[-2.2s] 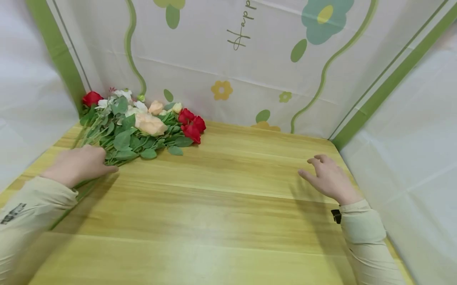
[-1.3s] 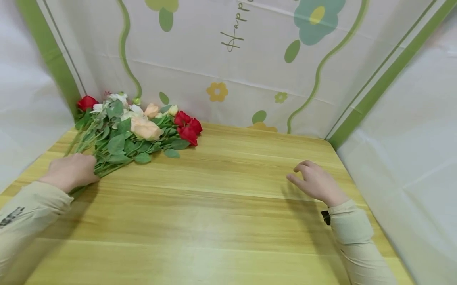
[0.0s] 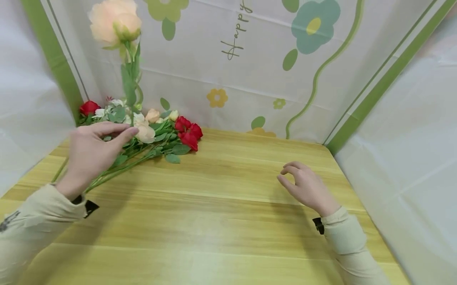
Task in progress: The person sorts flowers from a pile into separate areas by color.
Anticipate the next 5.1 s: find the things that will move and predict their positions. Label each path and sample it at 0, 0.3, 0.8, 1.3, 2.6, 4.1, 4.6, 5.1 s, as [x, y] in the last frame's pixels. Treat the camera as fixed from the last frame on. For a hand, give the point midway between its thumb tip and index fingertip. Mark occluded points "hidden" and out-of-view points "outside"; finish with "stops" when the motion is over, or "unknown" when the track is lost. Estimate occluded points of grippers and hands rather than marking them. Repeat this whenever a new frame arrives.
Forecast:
peach rose: [116, 24] [178, 56] [250, 92] [252, 92] [334, 143] [330, 146] stops
left hand: [134, 131] [186, 141] [243, 172] [244, 176] [172, 146] unknown
right hand: [280, 177] [267, 179] [242, 197] [251, 197] [353, 191] [330, 178] [329, 178] [325, 178]

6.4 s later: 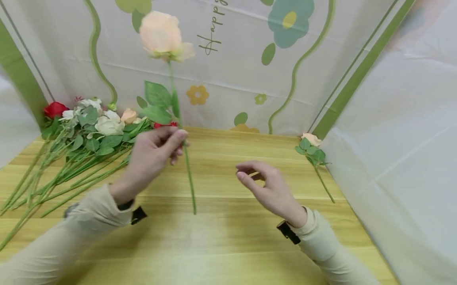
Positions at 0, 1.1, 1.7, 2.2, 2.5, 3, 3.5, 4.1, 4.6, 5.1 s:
peach rose: [161, 35] [235, 76] [299, 77] [303, 115] [299, 128] [297, 134] [292, 137] stops
left hand: [185, 139] [201, 170] [154, 165] [152, 165] [155, 168] [156, 172] [137, 171] [97, 178] [98, 183] [101, 180]
right hand: [236, 173] [250, 185] [311, 160] [328, 174] [330, 179] [326, 179] [328, 176] [317, 169] [314, 170] [313, 171]

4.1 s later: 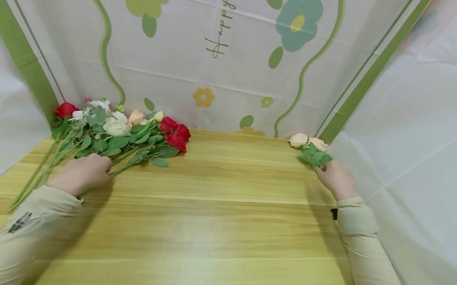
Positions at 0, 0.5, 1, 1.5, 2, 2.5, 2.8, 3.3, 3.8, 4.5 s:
red rose: [182, 131] [182, 131] [184, 132] [188, 129] [204, 102] [170, 16] [122, 7] [187, 48] [224, 40] [257, 77]
left hand: [103, 178] [104, 183] [107, 180] [118, 181] [131, 167] [143, 150] [147, 149] [190, 169] [226, 178] [235, 203]
right hand: [324, 174] [321, 175] [320, 176] [319, 176] [317, 177] [313, 175] [294, 169] [253, 187] [240, 176] [234, 180]

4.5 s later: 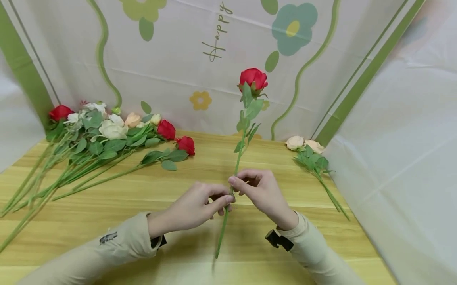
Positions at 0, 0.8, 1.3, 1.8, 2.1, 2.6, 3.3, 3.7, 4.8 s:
red rose: [253, 81] [282, 90] [279, 118] [275, 135] stops
red rose: [186, 146] [186, 146] [186, 146] [186, 146] [186, 146] [186, 146] [186, 146] [186, 145] [205, 136]
left hand: [232, 205] [221, 193] [222, 195] [222, 198] [222, 201] [212, 203] [146, 172] [132, 176] [140, 163]
right hand: [230, 182] [297, 157] [296, 177] [298, 184] [300, 184] [292, 175] [278, 172] [273, 175] [274, 174]

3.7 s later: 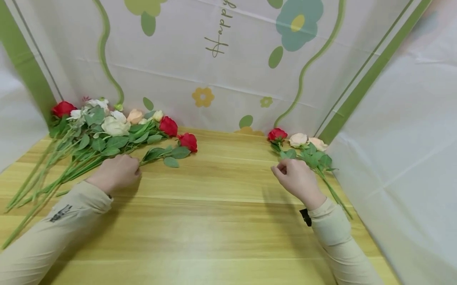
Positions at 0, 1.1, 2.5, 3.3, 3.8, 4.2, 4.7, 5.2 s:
red rose: [188, 142] [207, 133] [185, 62] [171, 70] [184, 79] [189, 79] [199, 106] [254, 115]
left hand: [134, 173] [142, 160] [182, 167] [190, 173] [193, 175] [193, 176] [187, 178] [173, 173]
right hand: [276, 173] [277, 172] [226, 164] [189, 184] [188, 188] [188, 190] [223, 183] [287, 169]

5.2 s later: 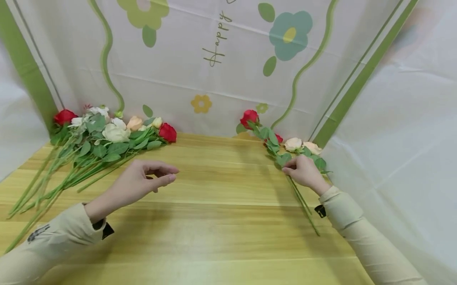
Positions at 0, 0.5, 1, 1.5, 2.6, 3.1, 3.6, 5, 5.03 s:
red rose: [250, 120] [265, 141] [262, 142] stops
red rose: [168, 133] [168, 133] [168, 133] [168, 133] [168, 133] [168, 133] [168, 132] [195, 135] [200, 135]
left hand: [174, 176] [172, 178] [172, 181] [171, 182] [115, 164] [109, 168] [107, 171] [138, 177] [140, 177]
right hand: [283, 171] [302, 184] [294, 187] [292, 183] [262, 179] [249, 184] [250, 185] [244, 192] [244, 192]

